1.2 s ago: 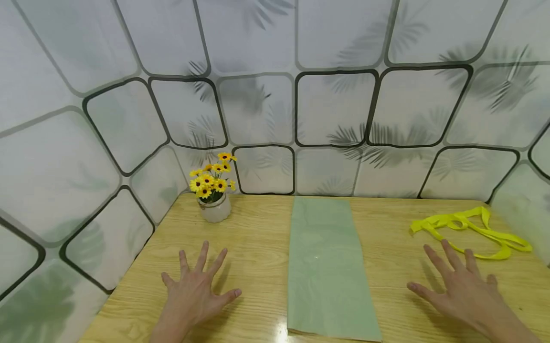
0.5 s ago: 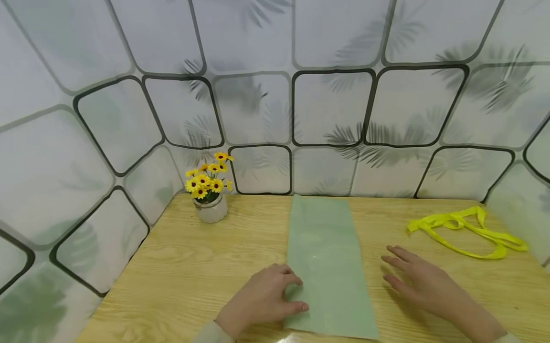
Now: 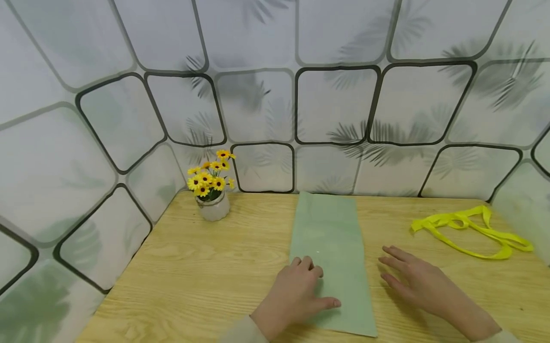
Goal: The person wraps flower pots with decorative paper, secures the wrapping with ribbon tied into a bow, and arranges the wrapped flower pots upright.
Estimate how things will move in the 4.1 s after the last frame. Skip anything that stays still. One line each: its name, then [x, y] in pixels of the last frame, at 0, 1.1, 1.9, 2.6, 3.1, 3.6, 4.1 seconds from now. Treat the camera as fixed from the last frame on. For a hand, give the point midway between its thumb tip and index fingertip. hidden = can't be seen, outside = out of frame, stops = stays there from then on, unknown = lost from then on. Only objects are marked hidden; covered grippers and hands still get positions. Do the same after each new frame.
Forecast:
left hand: [327, 294] [333, 257] [327, 243] [314, 241] [304, 244] [292, 249] [279, 258]
right hand: [379, 269] [368, 274] [353, 295] [358, 295] [368, 298] [379, 299] [389, 299]

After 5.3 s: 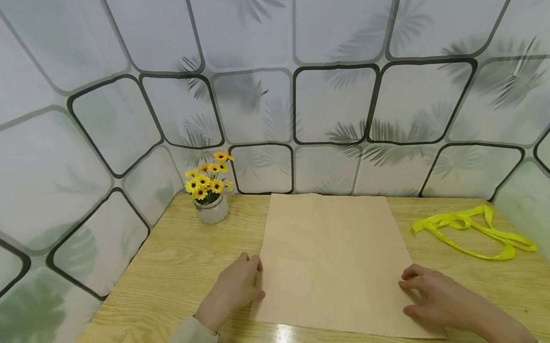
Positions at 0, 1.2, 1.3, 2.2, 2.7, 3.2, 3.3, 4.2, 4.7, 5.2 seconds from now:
white pot of yellow flowers: [211, 196] [211, 196] [211, 196] [211, 195] [211, 195] [215, 197] [218, 199] [219, 199] [221, 198] [231, 200]
left hand: [265, 283] [259, 241] [238, 225] [207, 201] [208, 200] [213, 203] [215, 204] [217, 206] [217, 203] [227, 204]

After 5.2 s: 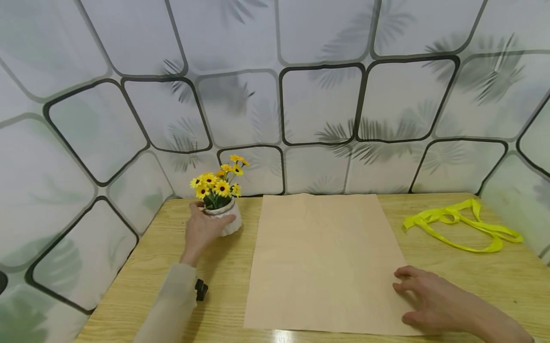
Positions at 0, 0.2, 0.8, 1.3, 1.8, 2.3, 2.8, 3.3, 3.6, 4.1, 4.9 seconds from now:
white pot of yellow flowers: [221, 204] [228, 204] [254, 205] [276, 208] [297, 210] [315, 215] [332, 218] [338, 220] [337, 220] [334, 222] [331, 223]
left hand: [218, 208] [225, 208] [251, 206] [272, 209] [292, 213] [310, 216] [326, 220] [332, 222] [333, 222] [321, 228] [317, 235]
right hand: [397, 304] [398, 304] [398, 304] [398, 304] [397, 303] [398, 304] [396, 305] [396, 305] [396, 305] [398, 303] [351, 234]

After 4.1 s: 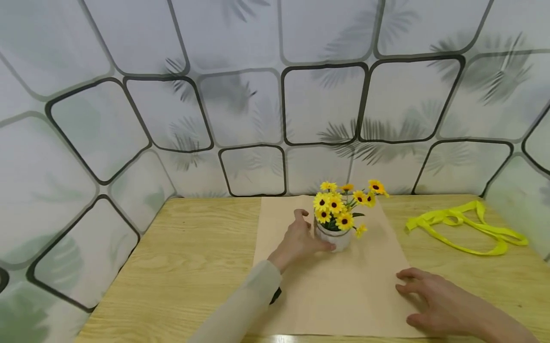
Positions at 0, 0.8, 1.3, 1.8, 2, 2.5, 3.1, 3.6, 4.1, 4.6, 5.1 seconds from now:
white pot of yellow flowers: [335, 223] [333, 224] [332, 224] [331, 223] [332, 223] [335, 222] [347, 220] [355, 220] [356, 219] [360, 218] [362, 222]
left hand: [322, 229] [318, 236] [316, 234] [314, 233] [314, 232] [315, 226] [322, 219] [323, 219] [328, 221] [329, 213] [333, 214]
right hand: [400, 305] [353, 235] [333, 227] [331, 230] [332, 231] [338, 232] [350, 229] [358, 223] [360, 221] [363, 218] [364, 226]

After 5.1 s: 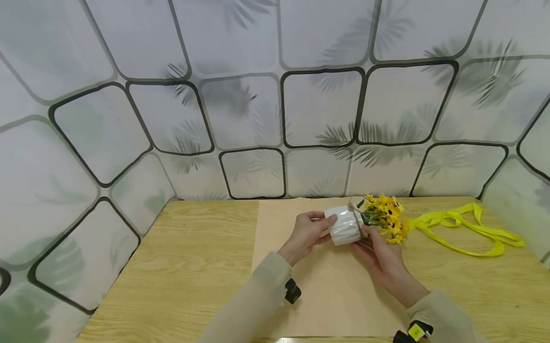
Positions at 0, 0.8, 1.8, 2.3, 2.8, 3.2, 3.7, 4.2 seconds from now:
left hand: [332, 215] [336, 217] [340, 217] [339, 220] [339, 220] [330, 222] [263, 249] [262, 247]
right hand: [362, 226] [362, 230] [367, 247] [365, 234] [353, 223] [352, 229] stops

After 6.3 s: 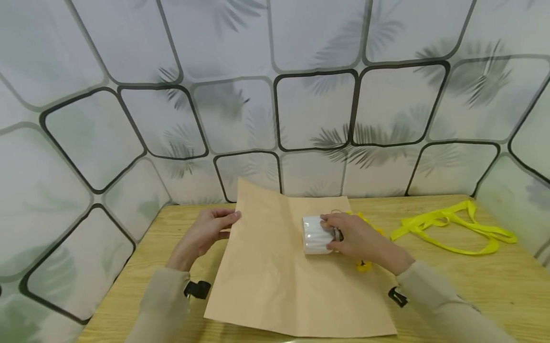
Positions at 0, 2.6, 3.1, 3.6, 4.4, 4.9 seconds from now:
green and tan wrapping paper: [297, 261] [307, 262] [308, 262] [308, 261] [307, 259] [306, 254]
white pot of yellow flowers: [333, 235] hidden [341, 256] stops
left hand: [242, 214] [284, 221] [285, 221] [286, 220] [280, 223] [289, 230]

